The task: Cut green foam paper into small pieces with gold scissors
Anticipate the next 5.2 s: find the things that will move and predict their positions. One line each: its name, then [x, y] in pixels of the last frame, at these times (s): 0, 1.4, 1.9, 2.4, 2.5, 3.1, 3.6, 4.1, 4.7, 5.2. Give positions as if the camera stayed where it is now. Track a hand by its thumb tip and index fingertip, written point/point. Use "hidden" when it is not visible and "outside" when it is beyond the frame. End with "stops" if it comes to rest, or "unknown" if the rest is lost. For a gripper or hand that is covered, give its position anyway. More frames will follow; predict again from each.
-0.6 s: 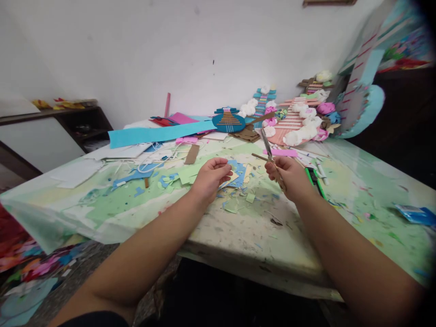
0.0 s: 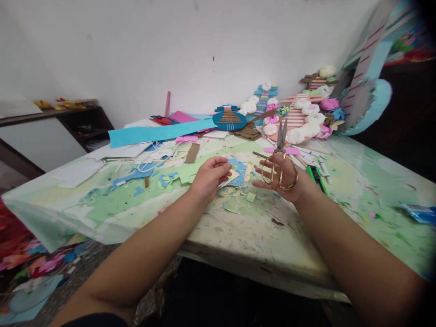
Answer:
gold scissors: [279, 160] [260, 177] [250, 182] [249, 180] [250, 180] [261, 176] [268, 172] [274, 167] [250, 182] [251, 183]
small green foam paper piece: [229, 177] [229, 178] [236, 173] [236, 170] [236, 170] [235, 175] [243, 176] [245, 175] [235, 174] [237, 175]
left hand: [232, 165]/[228, 161] [234, 166]/[230, 161] [237, 168]/[232, 166] [237, 168]/[232, 166] [237, 168]/[232, 167] [239, 168]/[230, 167] [244, 181]/[241, 171] [248, 179]/[244, 169] [237, 169]/[235, 167] [240, 172]/[237, 176]
right hand: [272, 156]/[264, 159] [245, 181]/[250, 177] [238, 188]/[249, 185] [239, 188]/[250, 185] [240, 188]/[251, 185] [249, 174]/[251, 180] [250, 175]/[259, 172] [253, 174]/[261, 171] [240, 186]/[252, 185] [239, 190]/[249, 188]

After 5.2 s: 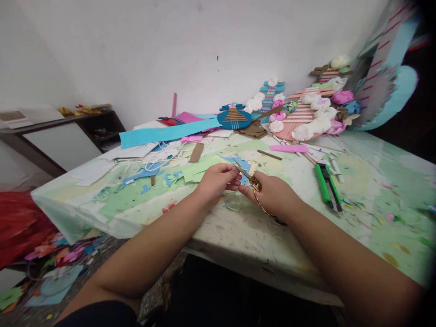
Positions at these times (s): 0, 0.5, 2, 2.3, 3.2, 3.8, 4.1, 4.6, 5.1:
gold scissors: [253, 182] [253, 183] [271, 168] [271, 167] [272, 166] [270, 168] [277, 163] [264, 174] [272, 168]
small green foam paper piece: [239, 174] [238, 173] [247, 179] [249, 179] [251, 178] [248, 179] [247, 180] [244, 181] [251, 178]
left hand: [241, 170]/[239, 175] [240, 169]/[238, 175] [246, 179]/[247, 181] [248, 179]/[248, 180] [253, 185]/[249, 187] [248, 206]/[250, 210] [252, 210]/[255, 206] [245, 182]/[243, 183] [250, 181]/[248, 180]
right hand: [241, 188]/[252, 186] [242, 186]/[253, 188] [250, 176]/[262, 171] [250, 176]/[262, 171] [253, 175]/[264, 169] [255, 169]/[261, 169] [260, 165]/[266, 167] [246, 177]/[256, 178] [253, 175]/[262, 171]

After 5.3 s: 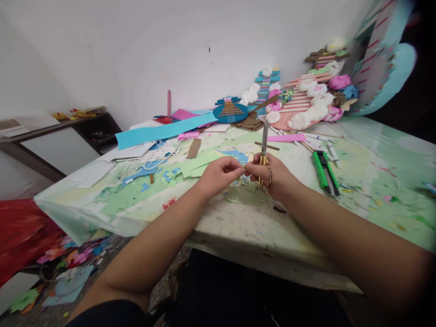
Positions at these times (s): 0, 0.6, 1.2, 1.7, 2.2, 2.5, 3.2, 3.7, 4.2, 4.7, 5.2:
gold scissors: [263, 157] [263, 158] [251, 170] [247, 173] [248, 171] [248, 171] [248, 170] [249, 170] [246, 175] [253, 165] [268, 158]
small green foam paper piece: [244, 170] [244, 167] [230, 161] [232, 158] [231, 157] [230, 156] [227, 154] [220, 154] [228, 159] [233, 163] [241, 169]
left hand: [245, 171]/[242, 171] [244, 170]/[243, 173] [231, 156]/[230, 161] [236, 158]/[234, 162] [235, 158]/[233, 162] [234, 158]/[235, 164] [230, 157]/[228, 169] [222, 154]/[219, 166] [230, 162]/[226, 173] [233, 166]/[227, 174] [239, 172]/[239, 178]
right hand: [247, 166]/[255, 162] [245, 168]/[254, 162] [238, 177]/[250, 176] [236, 181]/[246, 179] [236, 177]/[248, 177] [237, 176]/[250, 176] [237, 178]/[251, 176] [236, 179]/[251, 177] [235, 182]/[249, 181] [240, 171]/[252, 175] [248, 164]/[258, 161]

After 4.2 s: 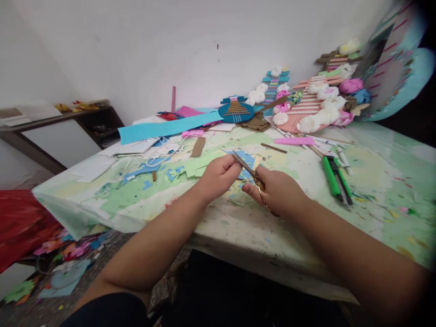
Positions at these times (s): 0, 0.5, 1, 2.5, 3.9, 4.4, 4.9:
gold scissors: [255, 178] [264, 168] [280, 162] [255, 175] stops
small green foam paper piece: [238, 161] [243, 166] [250, 172] [242, 163] [244, 161] [238, 161] [238, 160]
left hand: [239, 164]/[235, 175] [242, 168]/[236, 177] [248, 175]/[247, 181] [244, 161]/[241, 163] [244, 162]/[241, 164] [240, 163]/[236, 164] [239, 163]/[238, 162]
right hand: [243, 186]/[257, 185] [250, 175]/[261, 179] [259, 167]/[269, 164] [242, 183]/[255, 180] [245, 180]/[256, 180] [246, 182]/[257, 181] [243, 185]/[257, 183]

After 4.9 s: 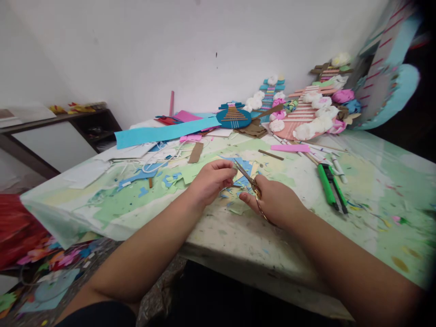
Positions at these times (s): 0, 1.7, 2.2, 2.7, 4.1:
gold scissors: [255, 186] hidden hidden [289, 168] [287, 167]
notched green foam paper sheet: [196, 169] [196, 169] [205, 165] [191, 119] [236, 139]
left hand: [237, 172]/[236, 171] [192, 172]/[184, 170] [194, 175]/[193, 169] [193, 133]/[189, 137] [229, 149]/[230, 152]

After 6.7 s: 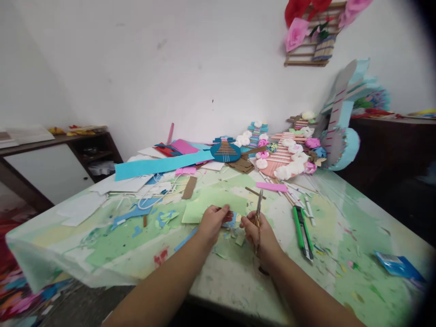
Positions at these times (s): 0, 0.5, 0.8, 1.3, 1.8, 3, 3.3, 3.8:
gold scissors: [258, 221] [245, 226] [242, 232] [243, 229] [244, 230] stops
notched green foam paper sheet: [227, 200] [206, 187] [222, 195] [221, 193] [221, 195] [222, 195] [225, 194] [227, 197]
left hand: [230, 204]/[229, 210] [208, 192]/[208, 199] [222, 199]/[220, 206] [222, 199]/[220, 205] [225, 203]/[222, 206] [226, 204]/[226, 207] [230, 208]/[230, 210] [232, 212]/[234, 213]
right hand: [243, 218]/[247, 218] [234, 231]/[242, 231] [231, 235]/[238, 233] [232, 231]/[238, 232] [234, 231]/[239, 234] [233, 233]/[240, 236] [232, 236]/[238, 232] [232, 237]/[242, 226]

